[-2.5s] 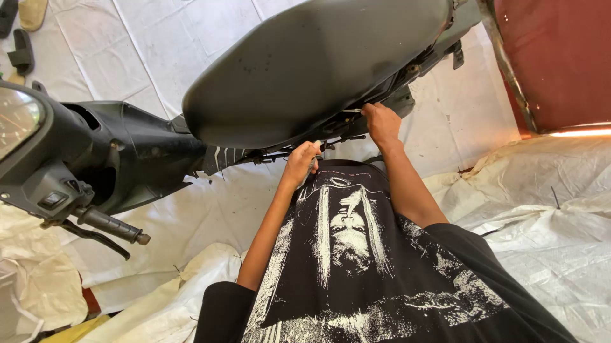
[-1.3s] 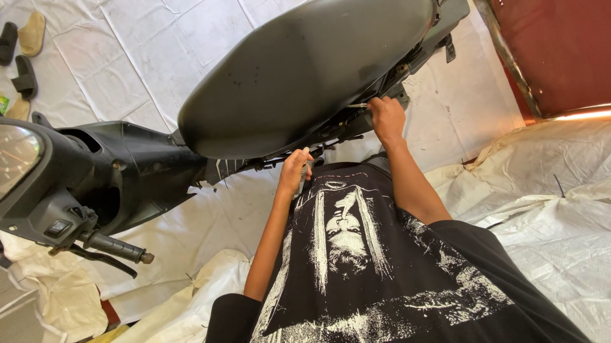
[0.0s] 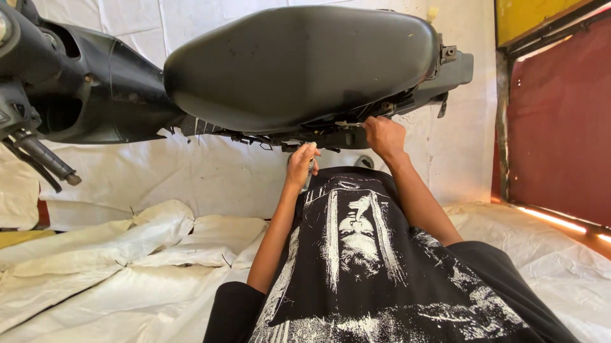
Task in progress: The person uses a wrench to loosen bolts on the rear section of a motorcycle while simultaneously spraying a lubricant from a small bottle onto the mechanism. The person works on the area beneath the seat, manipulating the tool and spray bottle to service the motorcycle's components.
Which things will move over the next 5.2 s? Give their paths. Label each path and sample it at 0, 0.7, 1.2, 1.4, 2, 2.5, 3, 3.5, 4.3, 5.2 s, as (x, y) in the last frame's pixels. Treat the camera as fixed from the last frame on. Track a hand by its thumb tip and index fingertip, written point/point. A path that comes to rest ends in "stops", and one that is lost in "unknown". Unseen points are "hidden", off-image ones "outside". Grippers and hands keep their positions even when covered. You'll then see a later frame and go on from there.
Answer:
silver wrench: (356, 124) (384, 118) (389, 120) (391, 118) (393, 121) (406, 117) (402, 121) (401, 122) (384, 128) (391, 123)
small clear spray bottle: (310, 168) (347, 167) (349, 167) (349, 167) (350, 168) (348, 170) (352, 170) (349, 176) (322, 170) (309, 161)
left hand: (314, 145)/(319, 156) (355, 144)/(357, 155) (356, 145)/(358, 156) (357, 147)/(358, 157) (360, 148)/(360, 159) (357, 147)/(358, 158) (361, 149)/(362, 160) (357, 155)/(358, 166) (330, 146)/(331, 159) (319, 140)/(320, 153)
right hand: (366, 125)/(370, 127) (398, 121)/(401, 123) (402, 123)/(402, 124) (405, 120)/(406, 124) (404, 124)/(405, 129) (417, 125)/(418, 131) (413, 128)/(412, 134) (411, 129)/(411, 136) (387, 135)/(389, 142) (394, 132)/(393, 139)

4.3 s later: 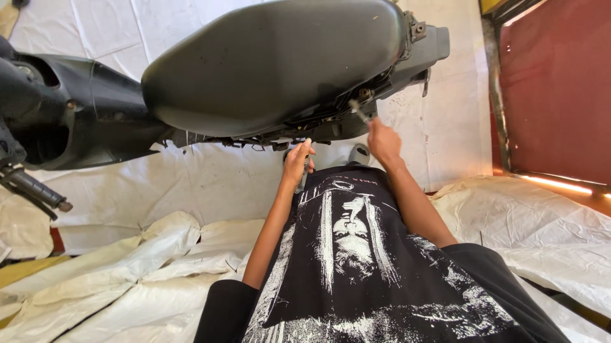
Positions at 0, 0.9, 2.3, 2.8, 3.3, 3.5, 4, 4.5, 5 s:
silver wrench: (364, 116) (370, 111) (346, 125) (325, 134) (311, 140) (313, 139) (308, 138) stops
small clear spray bottle: (305, 167) (292, 159) (248, 163) (241, 165) (240, 166) stops
left hand: (309, 142)/(314, 154) (299, 137)/(302, 149) (253, 144)/(258, 155) (248, 145)/(254, 156) (246, 146)/(252, 157) stops
right hand: (368, 123)/(371, 129) (373, 119)/(374, 126) (345, 132)/(345, 140) (325, 142)/(323, 149) (315, 147)/(317, 153) (317, 146)/(319, 152) (315, 146)/(316, 151) stops

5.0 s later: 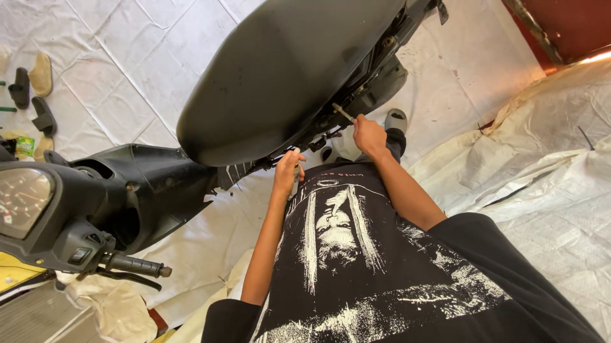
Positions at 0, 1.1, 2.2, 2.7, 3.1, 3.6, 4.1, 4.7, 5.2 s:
silver wrench: (348, 116) (347, 120) (371, 110) (335, 114) (341, 108) (344, 110) (339, 114) (335, 115) (345, 107)
small clear spray bottle: (297, 172) (303, 173) hidden (321, 149) (320, 158) (318, 158) stops
left hand: (297, 151)/(304, 160) (306, 153)/(311, 162) (342, 130)/(335, 143) (322, 129)/(325, 143) (324, 136)/(331, 146) (322, 136)/(329, 146) (320, 135)/(328, 145) stops
right hand: (356, 120)/(359, 125) (354, 124)/(357, 129) (375, 119)/(367, 123) (334, 115)/(328, 116) (337, 112)/(332, 112) (344, 108)/(339, 107) (338, 115)/(332, 116) (335, 118)/(330, 119) (344, 110)/(339, 108)

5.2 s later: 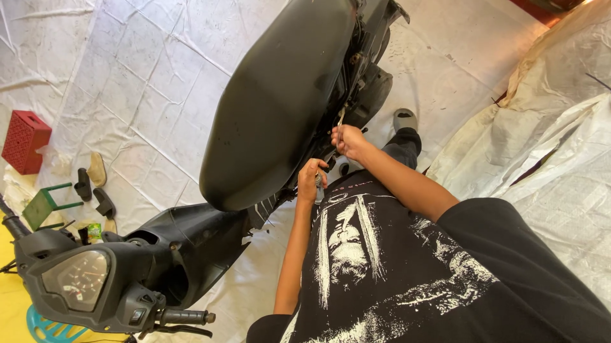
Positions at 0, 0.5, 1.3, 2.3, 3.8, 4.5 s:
silver wrench: (340, 127) (340, 119) (343, 119) (367, 88) (375, 77) (368, 86)
small clear spray bottle: (319, 183) (321, 181) (328, 166) (360, 128) (370, 116) (330, 134)
left hand: (314, 160)/(326, 166) (317, 161)/(329, 167) (322, 145)/(336, 152) (357, 104)/(368, 113) (356, 87)/(368, 95) (330, 105)/(338, 116)
right hand: (339, 129)/(335, 129) (339, 120)/(334, 120) (341, 120)/(338, 122) (367, 87)/(361, 93) (374, 73)/(369, 81) (369, 82)/(360, 90)

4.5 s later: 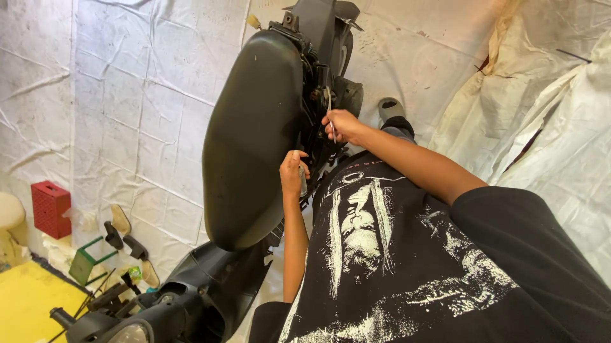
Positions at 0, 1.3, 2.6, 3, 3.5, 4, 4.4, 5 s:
silver wrench: (330, 115) (323, 148) (320, 147) (318, 153) (316, 153) (319, 148) stops
small clear spray bottle: (303, 177) hidden (290, 193) stops
left hand: (296, 152)/(306, 156) (300, 160)/(303, 178) (304, 162)/(304, 176) (305, 166)/(305, 174) stops
right hand: (329, 111)/(324, 120) (322, 150)/(318, 157) (319, 146)/(314, 155) (317, 153)/(314, 161) (313, 158)/(310, 168) (319, 148)/(313, 157) stops

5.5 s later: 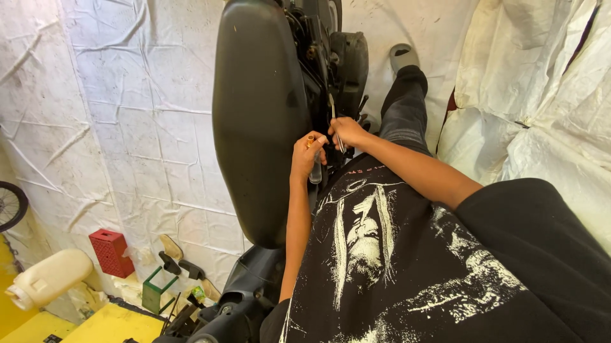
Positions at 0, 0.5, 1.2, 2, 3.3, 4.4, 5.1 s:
silver wrench: (335, 121) (335, 117) (335, 120) (333, 110) stops
right hand: (334, 120)/(331, 133) (334, 117)/(331, 130) (337, 121)/(331, 132) (333, 113)/(323, 121) stops

